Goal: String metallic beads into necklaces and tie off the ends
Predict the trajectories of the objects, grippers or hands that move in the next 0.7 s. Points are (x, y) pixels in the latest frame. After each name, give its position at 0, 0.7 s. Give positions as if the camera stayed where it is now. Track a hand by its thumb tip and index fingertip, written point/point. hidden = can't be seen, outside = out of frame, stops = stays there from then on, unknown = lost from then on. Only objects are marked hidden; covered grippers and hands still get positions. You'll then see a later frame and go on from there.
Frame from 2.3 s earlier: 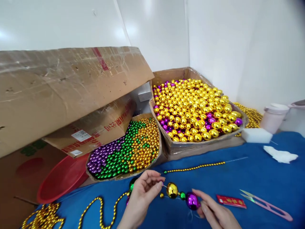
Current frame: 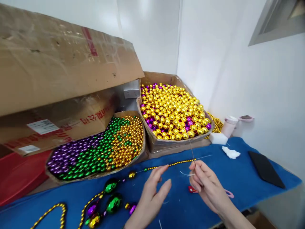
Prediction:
strand of large green, gold and purple beads: (122, 205) (128, 203)
long thin beading needle: (191, 146) (199, 150)
left hand: (168, 183)/(170, 170) (140, 188)/(144, 190)

